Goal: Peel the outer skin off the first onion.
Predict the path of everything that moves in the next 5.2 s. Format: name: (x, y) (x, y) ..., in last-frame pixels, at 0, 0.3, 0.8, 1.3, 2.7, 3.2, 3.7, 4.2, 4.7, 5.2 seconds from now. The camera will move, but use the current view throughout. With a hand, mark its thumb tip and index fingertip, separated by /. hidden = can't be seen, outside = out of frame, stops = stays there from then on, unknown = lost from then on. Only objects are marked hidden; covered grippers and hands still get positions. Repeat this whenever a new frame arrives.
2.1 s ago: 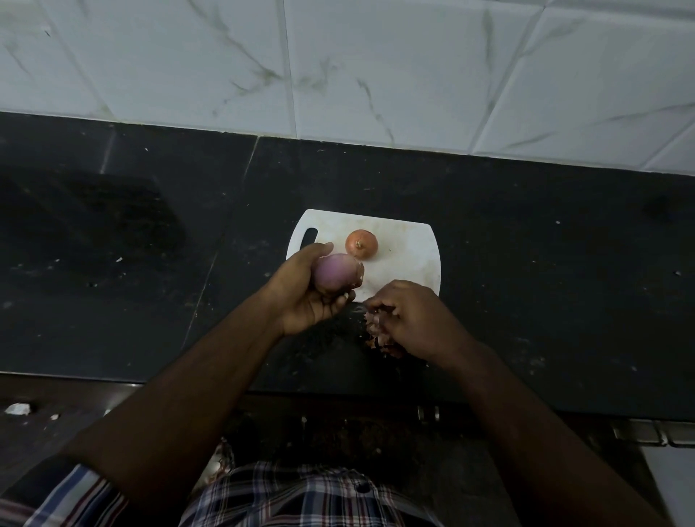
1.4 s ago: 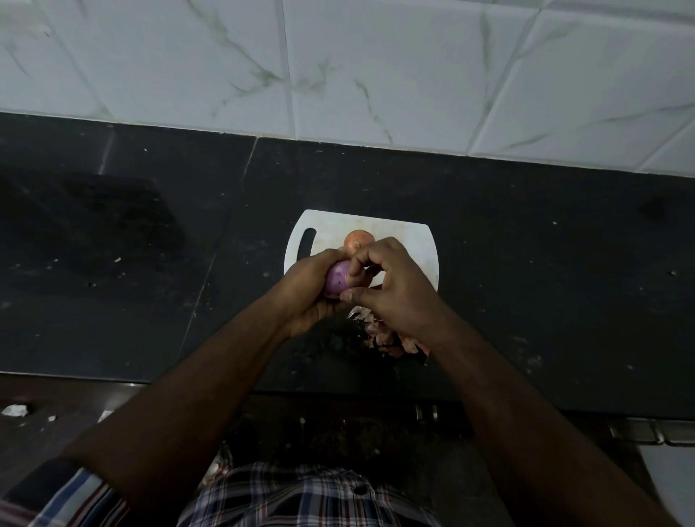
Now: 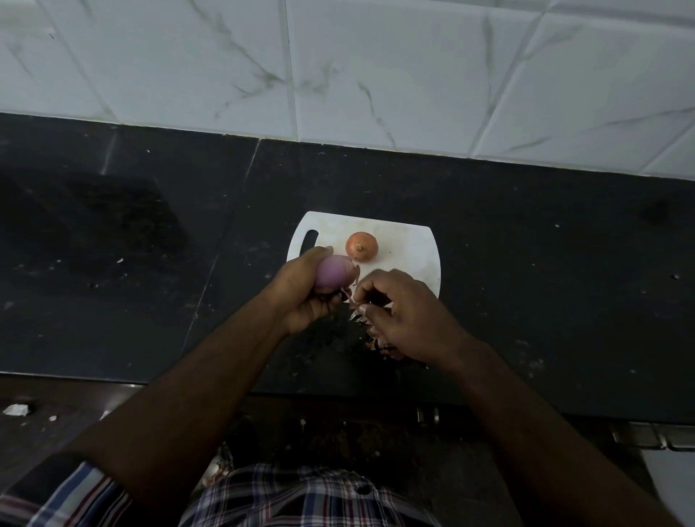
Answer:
left hand: (334, 252)/(346, 265) (343, 251)/(352, 270) (344, 255)/(359, 267) (348, 258)/(360, 270) (349, 261)/(362, 271) (347, 257)/(360, 270) (344, 249)/(355, 263) (334, 251)/(346, 259) (340, 257)/(354, 267) (336, 263)/(350, 270)
right hand: (363, 307)/(357, 302) (387, 312)/(367, 312) (350, 293)/(351, 262) (356, 293)/(359, 272) (364, 282)/(359, 269) (357, 290)/(356, 274) (360, 279)/(361, 268) (371, 301)/(367, 295) (345, 285)/(342, 248) (358, 285)/(354, 282)

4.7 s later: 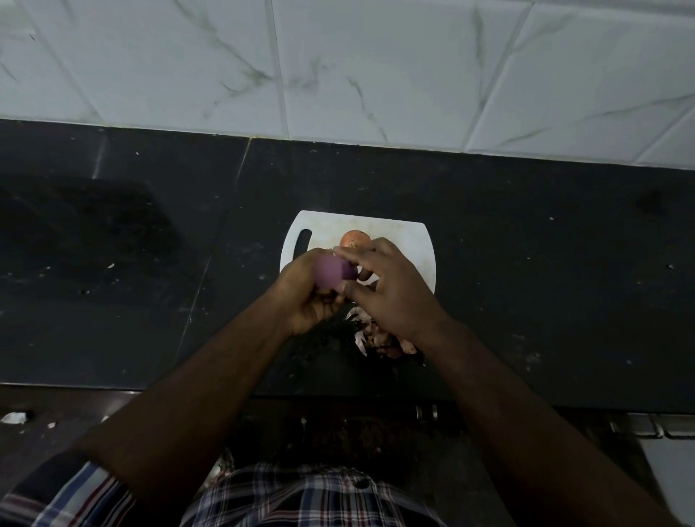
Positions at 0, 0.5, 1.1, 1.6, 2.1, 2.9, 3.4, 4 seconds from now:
purple onion: (335, 273) (333, 271) (346, 277) (350, 282) (349, 270) (355, 266) stops
left hand: (334, 257)/(347, 266) (329, 263)/(344, 269) (341, 249)/(365, 278) (345, 253)/(367, 287) (339, 246)/(365, 268) (367, 295)/(364, 250) (371, 298)/(370, 247) (374, 295)/(370, 249)
right hand: (339, 286)/(334, 248) (352, 285)/(348, 281) (370, 285)/(363, 285) (373, 280)/(371, 291) (349, 279)/(361, 258) (366, 278)/(366, 249) (365, 271)/(365, 248) (368, 271)/(363, 244)

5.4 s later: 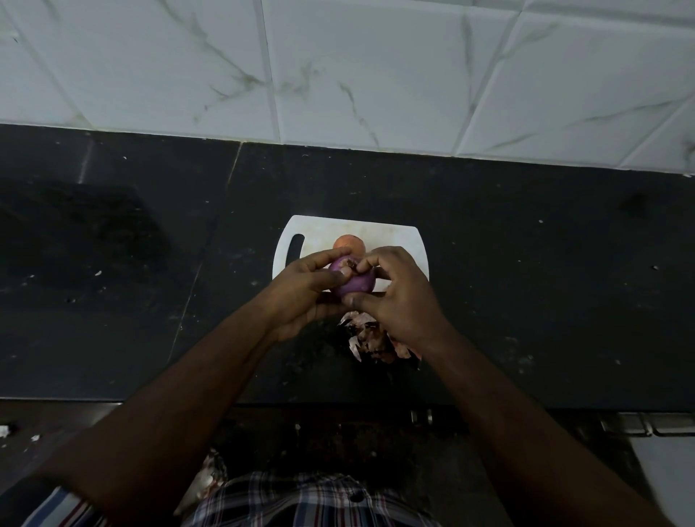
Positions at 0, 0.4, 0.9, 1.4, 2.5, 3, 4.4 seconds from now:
purple onion: (352, 277) (348, 276) (352, 279) (360, 289) (358, 288) (358, 284) (349, 286)
left hand: (349, 275)/(356, 253) (354, 276)/(358, 249) (354, 280)/(363, 251) (356, 284)/(362, 264) (356, 315)/(364, 268) (359, 310)/(365, 266) (353, 296)/(356, 267)
right hand: (346, 299)/(356, 272) (364, 268)/(355, 259) (371, 267)/(365, 269) (367, 278)/(357, 259) (362, 295)/(363, 272) (364, 287)/(361, 266) (385, 286)/(377, 263)

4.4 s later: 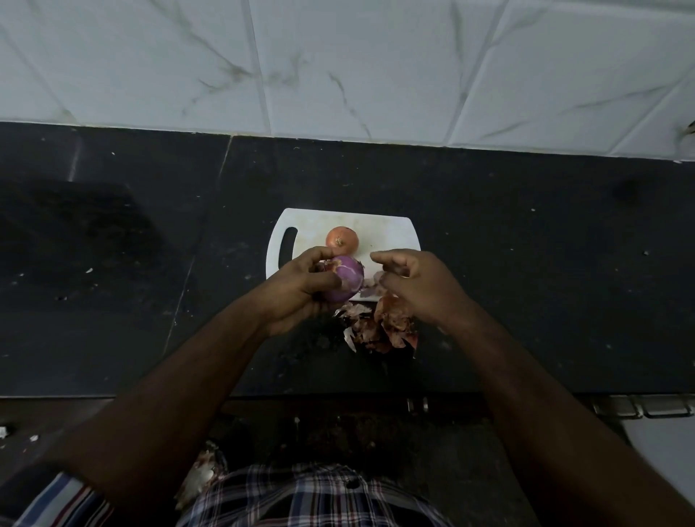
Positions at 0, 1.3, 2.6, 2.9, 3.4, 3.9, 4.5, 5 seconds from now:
left hand: (346, 286)/(349, 258) (351, 317)/(355, 265) (358, 313)/(358, 265) (349, 317)/(355, 265) (352, 308)/(360, 255) (342, 257)/(357, 272) (333, 252)/(353, 280) (336, 252)/(354, 277)
right hand: (378, 276)/(370, 254) (363, 295)/(351, 265) (361, 279)/(364, 281) (387, 260)/(387, 266) (357, 295)/(359, 253) (350, 296)/(351, 246) (328, 296)/(340, 256) (329, 296)/(343, 264)

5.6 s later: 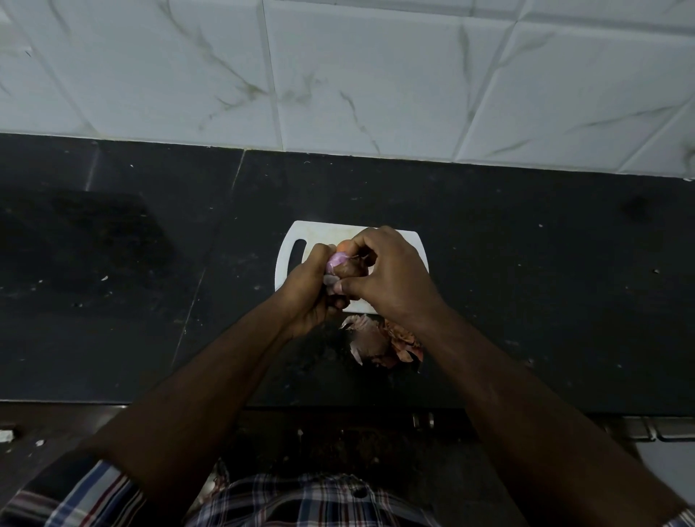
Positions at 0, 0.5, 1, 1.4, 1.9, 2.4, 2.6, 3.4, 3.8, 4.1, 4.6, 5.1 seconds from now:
purple onion: (345, 269) (344, 263) (346, 260) (331, 257) (340, 265) (344, 269) (336, 266) (324, 265) (332, 272) (324, 251) (350, 259) (352, 259)
left hand: (335, 250)/(347, 274) (334, 246)/(355, 273) (335, 246)/(353, 270) (317, 237)/(348, 265) (341, 238)/(360, 265) (346, 243)/(360, 263) (339, 240)/(355, 266) (323, 237)/(345, 271) (331, 246)/(349, 273) (314, 224)/(336, 252) (340, 247)/(358, 255) (346, 252)/(360, 248)
right hand: (333, 290)/(346, 257) (337, 275)/(359, 265) (354, 266)/(339, 262) (371, 311)/(367, 307) (338, 290)/(352, 251) (340, 296)/(368, 271) (341, 279)/(349, 253) (358, 269)/(348, 257) (358, 266)/(343, 257) (346, 295)/(330, 287) (337, 276)/(352, 238) (343, 279)/(366, 269)

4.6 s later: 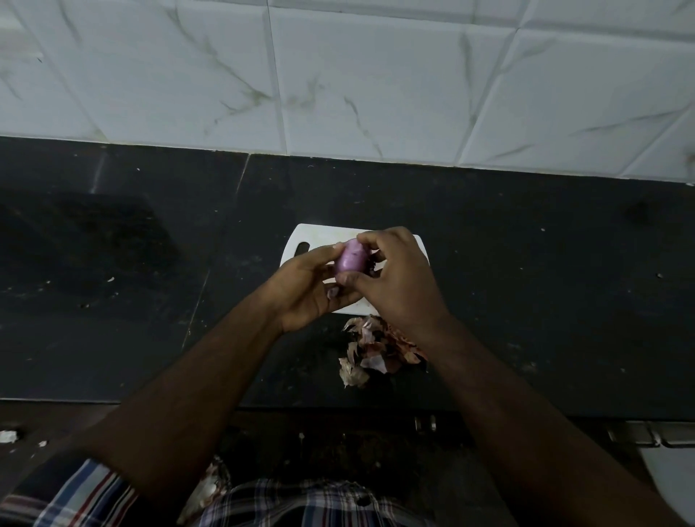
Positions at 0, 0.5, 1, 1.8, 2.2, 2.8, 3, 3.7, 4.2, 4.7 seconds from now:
purple onion: (353, 261) (355, 261) (350, 271) (357, 277) (361, 278) (360, 270) (356, 270) (348, 278) (346, 277) (356, 275)
left hand: (343, 250)/(361, 258) (349, 254)/(363, 251) (348, 260)/(357, 261) (352, 270)/(364, 263) (358, 268)/(368, 266) (360, 255)/(363, 255) (360, 259)/(357, 256) (348, 264)/(352, 268) (344, 259)/(351, 276) (352, 258)/(359, 267)
right hand: (340, 277)/(355, 241) (346, 281)/(369, 271) (377, 273)/(375, 275) (348, 301)/(376, 278) (351, 298)/(382, 282) (352, 283)/(370, 260) (351, 284)/(367, 271) (381, 302)/(389, 303) (392, 315)/(387, 315) (347, 299)/(364, 255)

